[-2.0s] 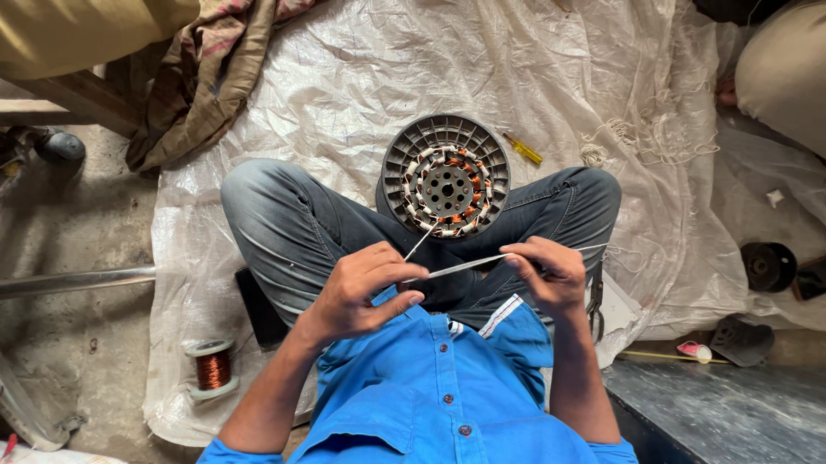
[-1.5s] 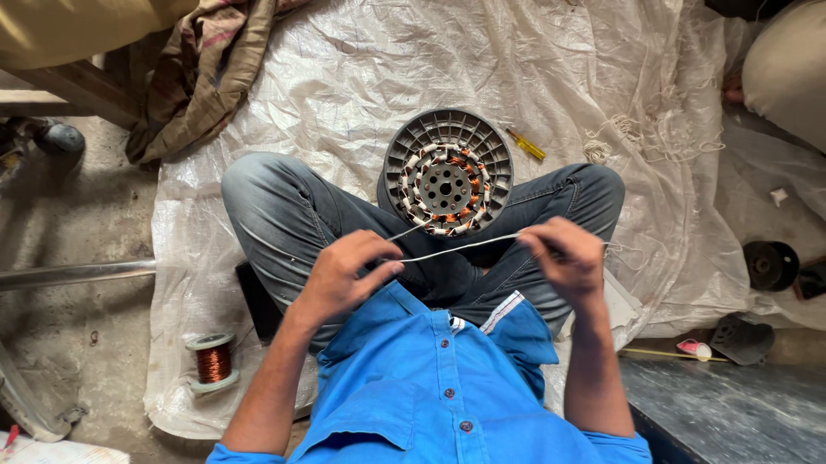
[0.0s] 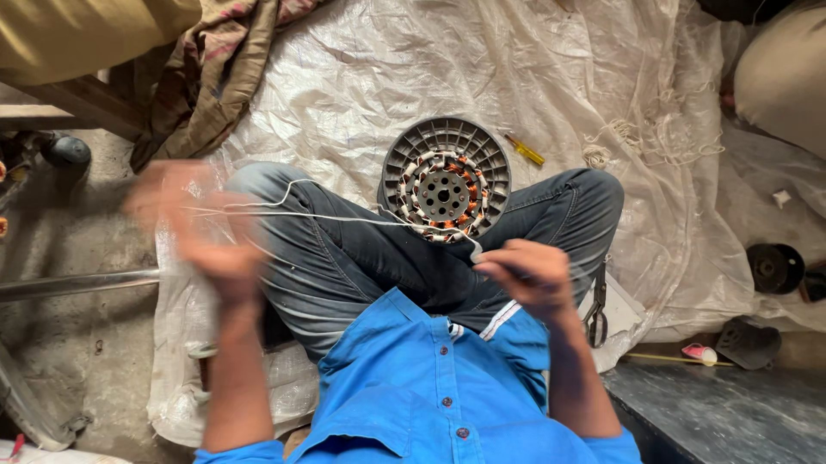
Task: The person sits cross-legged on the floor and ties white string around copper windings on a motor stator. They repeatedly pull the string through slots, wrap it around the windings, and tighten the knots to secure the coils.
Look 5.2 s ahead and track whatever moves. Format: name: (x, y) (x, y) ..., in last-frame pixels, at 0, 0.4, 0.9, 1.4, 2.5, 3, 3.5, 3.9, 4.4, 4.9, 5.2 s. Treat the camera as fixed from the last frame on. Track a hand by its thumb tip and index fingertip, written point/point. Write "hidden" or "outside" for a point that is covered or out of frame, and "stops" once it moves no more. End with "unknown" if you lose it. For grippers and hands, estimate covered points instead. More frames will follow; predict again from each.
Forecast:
white string: (348, 219) (390, 229) (324, 211) (287, 201) stops
left hand: (243, 200)/(217, 179) (289, 212)/(304, 219) (428, 291)/(429, 262) (403, 259)/(395, 221) (426, 279)/(418, 257) (433, 261)/(434, 247) (438, 245)/(429, 240) (425, 232)/(418, 215) (421, 226)/(416, 219) (430, 236)/(425, 213) (434, 240)/(432, 227)
right hand: (479, 266)/(482, 256) (469, 253)/(473, 242) (441, 278)/(443, 268) (465, 270)/(467, 261) (478, 262)/(468, 264) (467, 258)/(461, 243) (461, 246)/(471, 237) (471, 212)/(479, 209) (469, 206)/(474, 204) (460, 195)/(463, 191) (455, 199)/(458, 194)

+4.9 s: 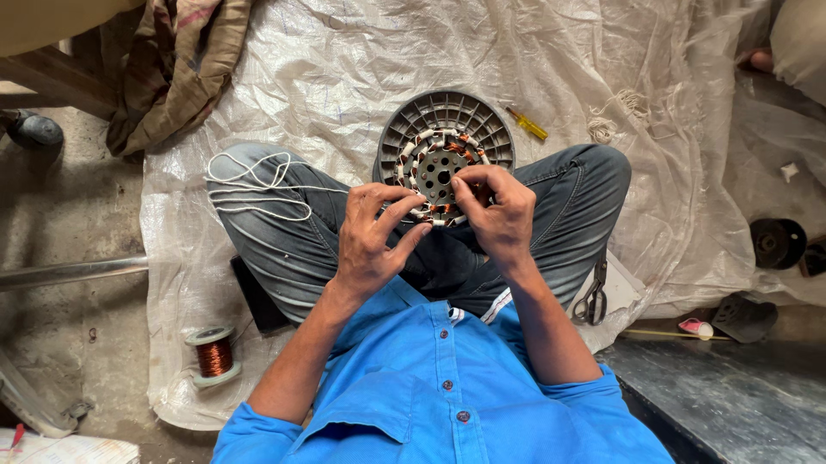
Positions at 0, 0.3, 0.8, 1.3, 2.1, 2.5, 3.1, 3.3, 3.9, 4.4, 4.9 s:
white string: (271, 189) (270, 193) (271, 197) (306, 214) (501, 218) (424, 227) (427, 223) (497, 217) (483, 226) (475, 235) (499, 221)
left hand: (426, 228)/(421, 205) (431, 232)/(429, 218) (426, 228)/(417, 219) (434, 264)/(432, 265) (399, 238)/(411, 247) (423, 242)/(426, 245) (428, 240)/(423, 233) (419, 242)/(412, 234) (408, 237)/(401, 230) (424, 245)/(414, 239) (425, 251)/(417, 244)
right hand: (458, 183)/(460, 180) (453, 188)/(455, 183) (447, 198)/(451, 180) (399, 345)/(370, 331) (706, 198)/(723, 194) (530, 268)/(518, 255) (490, 260)/(493, 247) (748, 236)/(714, 229) (589, 244)/(562, 244) (484, 267)/(483, 250) (573, 231)/(591, 207)

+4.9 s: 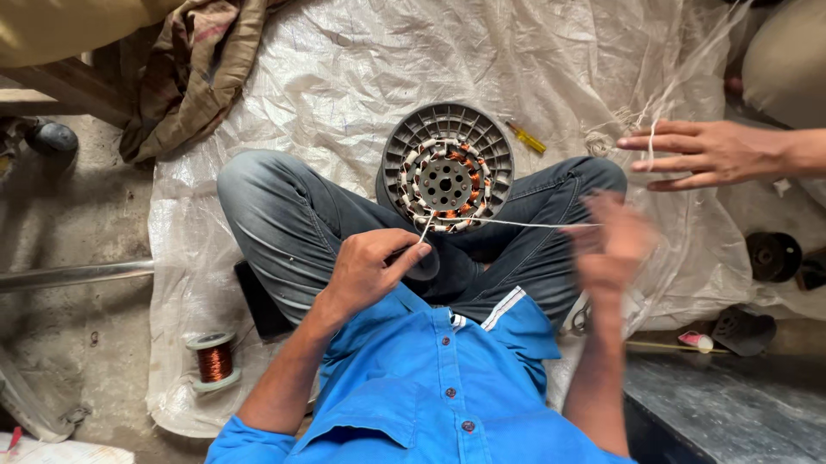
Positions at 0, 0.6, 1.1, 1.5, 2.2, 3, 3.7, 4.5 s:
white string: (497, 222) (519, 216) (513, 217) (510, 222) (525, 222) (531, 220) (529, 228) (467, 267)
left hand: (424, 250)/(416, 243) (419, 252)/(429, 252) (422, 214)/(431, 202) (420, 197)/(415, 169) (437, 236)/(422, 209) (434, 240)/(440, 211) stops
right hand: (570, 233)/(588, 210) (619, 214)/(617, 217) (436, 244)/(433, 233) (442, 236)/(448, 231) (440, 212)/(441, 208) (443, 189)/(445, 177) (630, 241)/(627, 241) (476, 318)/(476, 302)

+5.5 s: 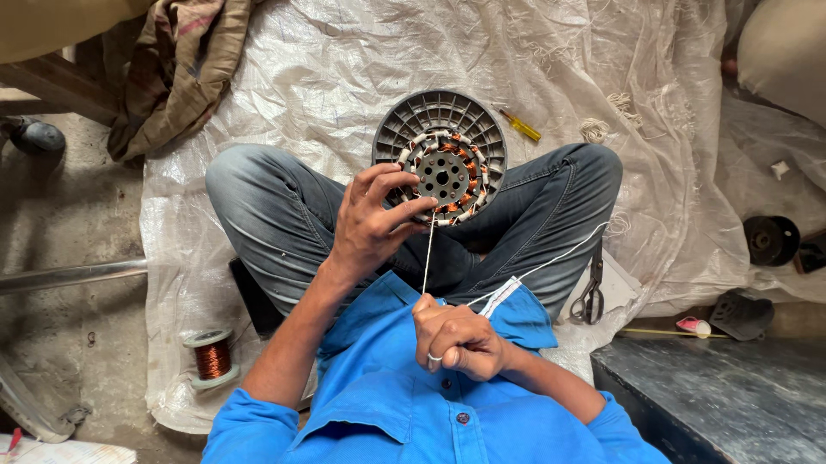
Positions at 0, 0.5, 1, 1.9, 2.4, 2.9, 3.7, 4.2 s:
white string: (427, 264) (439, 262) (463, 281) (400, 228) (343, 220) (344, 222) (287, 203) (329, 195)
left hand: (424, 232)/(431, 204) (427, 249)/(437, 224) (419, 284)/(414, 281) (230, 256)/(251, 266) (411, 269)/(417, 249) (325, 209)/(278, 172) (401, 269)/(400, 225) (222, 184)/(179, 157)
right hand: (450, 359)/(442, 364) (450, 362)/(445, 361) (532, 278)/(530, 273) (525, 214)/(529, 206) (439, 259)/(444, 250) (461, 225)/(464, 214) (451, 254)/(453, 244) (514, 217)/(520, 211)

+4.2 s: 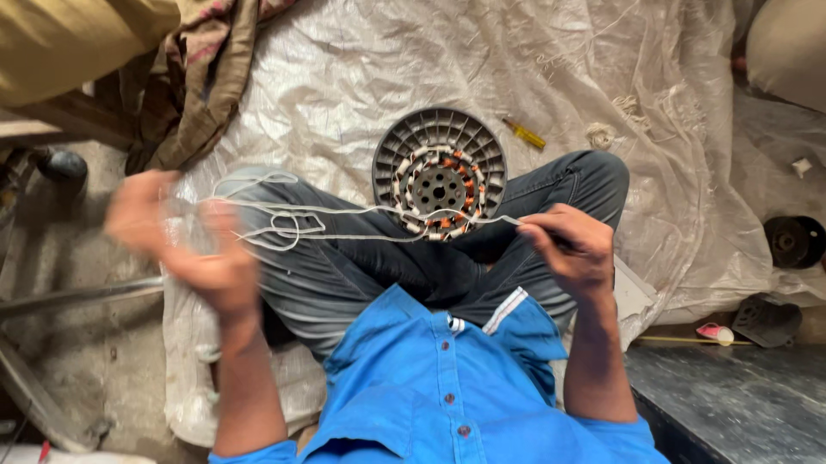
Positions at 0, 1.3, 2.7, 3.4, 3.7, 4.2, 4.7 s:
white string: (329, 214) (286, 213) (283, 220) stops
left hand: (228, 207)/(189, 184) (443, 274)/(446, 260) (455, 283)/(447, 269) (412, 242)/(402, 225) (410, 252)/(406, 248) (412, 251)/(407, 248) (423, 242)/(418, 223)
right hand: (514, 228)/(518, 222) (465, 238)/(458, 224) (448, 213)/(434, 203) (449, 206)/(441, 197) (446, 208)/(439, 200) (442, 212)/(435, 203) (435, 210)/(436, 200)

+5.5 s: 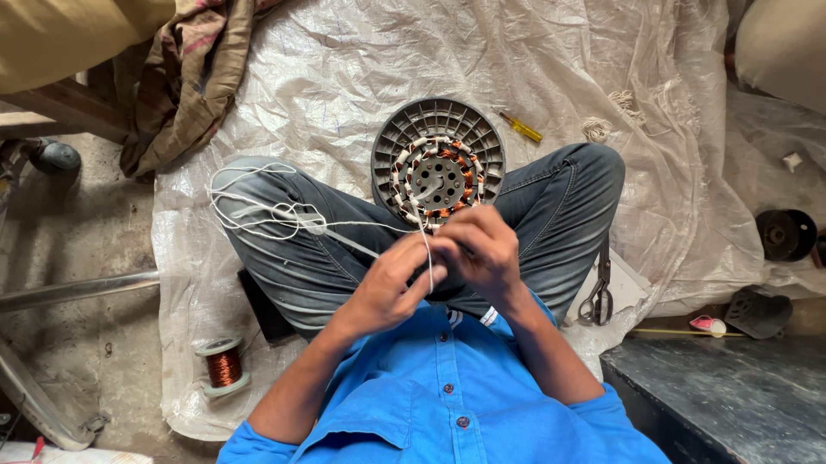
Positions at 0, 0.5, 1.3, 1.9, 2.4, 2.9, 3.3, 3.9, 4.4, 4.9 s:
white string: (303, 219) (310, 221) (421, 221) (421, 225) (427, 225) (507, 217) (558, 220) (525, 216) (525, 217) (517, 220)
left hand: (440, 275)/(444, 255) (407, 231)/(425, 237) (419, 241)/(413, 234) (422, 248)/(412, 244) (434, 252)/(428, 247) (430, 255)/(425, 250) (414, 253)/(416, 251) (412, 224)/(425, 221) (431, 231)/(429, 203) (429, 237)/(430, 213)
right hand: (434, 243)/(438, 227) (613, 267)/(584, 246) (670, 235)/(656, 235) (614, 262)/(581, 246) (495, 263)/(496, 248) (584, 222)/(616, 193) (731, 249)/(727, 235) (434, 245)/(425, 231) (455, 224)/(458, 217) (441, 235)/(444, 229)

